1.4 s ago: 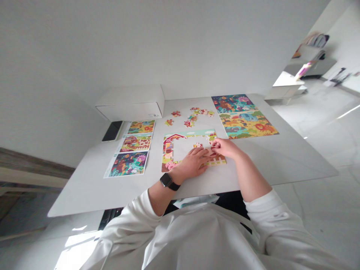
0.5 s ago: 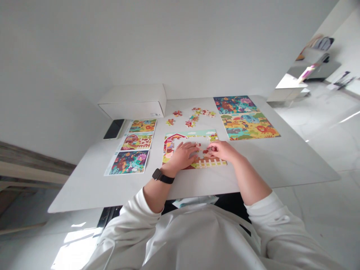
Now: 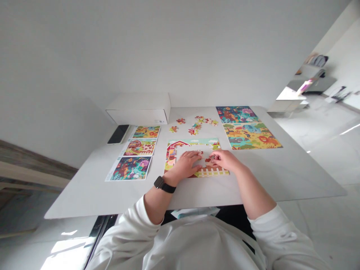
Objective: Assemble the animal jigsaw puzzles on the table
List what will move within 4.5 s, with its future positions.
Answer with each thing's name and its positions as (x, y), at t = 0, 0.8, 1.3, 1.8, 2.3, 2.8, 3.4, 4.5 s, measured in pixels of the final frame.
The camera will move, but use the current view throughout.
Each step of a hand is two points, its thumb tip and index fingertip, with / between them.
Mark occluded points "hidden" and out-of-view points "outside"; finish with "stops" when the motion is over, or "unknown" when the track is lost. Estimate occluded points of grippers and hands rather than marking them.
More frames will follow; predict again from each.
left hand: (201, 166)/(203, 158) (187, 143)/(190, 151) (192, 145)/(193, 155) (192, 146)/(193, 154) (193, 147)/(193, 154) (193, 147)/(193, 155) (194, 147)/(194, 155) (186, 141)/(189, 148)
right hand: (212, 161)/(209, 159) (216, 132)/(214, 133) unknown

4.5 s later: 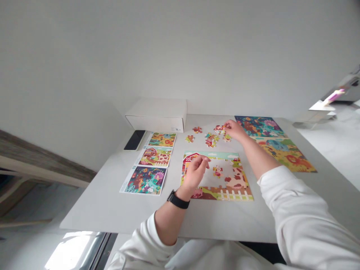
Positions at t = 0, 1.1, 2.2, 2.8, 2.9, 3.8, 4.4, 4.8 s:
red and orange puzzle piece: (226, 127) (217, 164) (205, 158) (205, 161) (205, 162) (206, 168) (210, 169) (210, 168)
left hand: (207, 157)/(209, 163) (204, 158)/(201, 159) (202, 159)/(196, 156) (201, 161)/(196, 157) (201, 162)/(198, 158) (201, 166)/(202, 163) (206, 171)/(210, 170) (206, 171)/(210, 170)
right hand: (223, 129)/(223, 127) (222, 166)/(221, 163) (225, 165)/(222, 161) (223, 169)/(220, 163) (220, 172)/(217, 167) stops

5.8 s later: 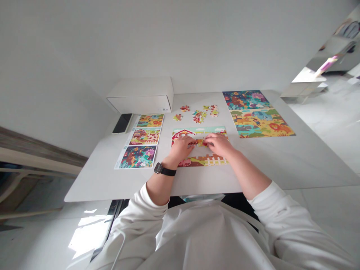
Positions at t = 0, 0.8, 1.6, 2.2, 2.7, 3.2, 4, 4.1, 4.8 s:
dark red barn puzzle piece: (184, 109) (184, 109) (184, 109) (184, 109) (189, 109) (202, 126) (200, 136) (199, 137) (183, 146)
left hand: (193, 146)/(197, 144) (192, 145)/(196, 141) (199, 142)/(195, 152) (207, 149)/(203, 155) (208, 152)/(207, 146) (207, 155)/(208, 148) (169, 125)/(168, 128) (170, 125)/(169, 129) (174, 135)/(175, 131)
right hand: (208, 144)/(203, 144) (206, 143)/(201, 140) (207, 118)/(205, 115) (187, 111)/(185, 109) (193, 113)/(191, 107) (207, 132)/(205, 123) (204, 140)/(200, 134) (204, 141)/(200, 135) (190, 147)/(185, 144)

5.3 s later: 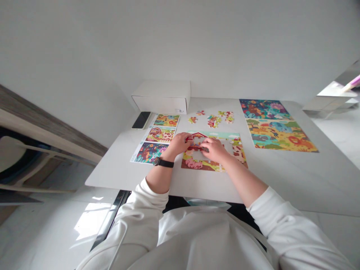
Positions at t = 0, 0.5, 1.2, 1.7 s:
dark red barn puzzle piece: (198, 149) (207, 146) stops
right hand: (202, 150)/(198, 148) (207, 151)/(203, 144) (212, 149)/(206, 142) (208, 149)/(205, 146)

